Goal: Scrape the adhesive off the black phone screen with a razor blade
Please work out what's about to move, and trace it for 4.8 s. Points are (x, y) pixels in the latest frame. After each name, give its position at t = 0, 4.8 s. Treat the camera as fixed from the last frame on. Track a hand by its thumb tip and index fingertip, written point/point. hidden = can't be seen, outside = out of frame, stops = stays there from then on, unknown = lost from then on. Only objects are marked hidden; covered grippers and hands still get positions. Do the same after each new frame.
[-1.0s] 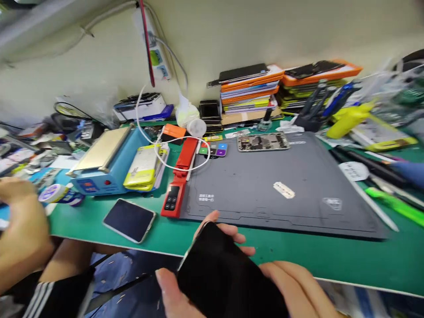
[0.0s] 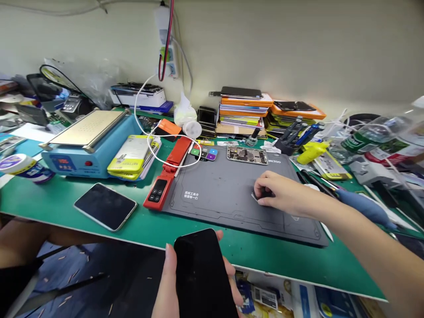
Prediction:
razor blade: (256, 197) (218, 254)
right hand: (257, 199)/(256, 195) (211, 240)/(207, 265)

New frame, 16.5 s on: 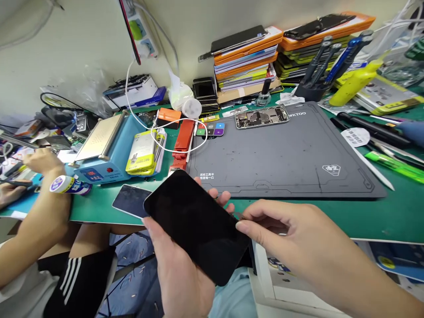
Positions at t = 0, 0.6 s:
left hand: (148, 210)/(189, 182) (165, 197)/(203, 182)
right hand: (240, 220)/(249, 238) (235, 219)/(238, 234)

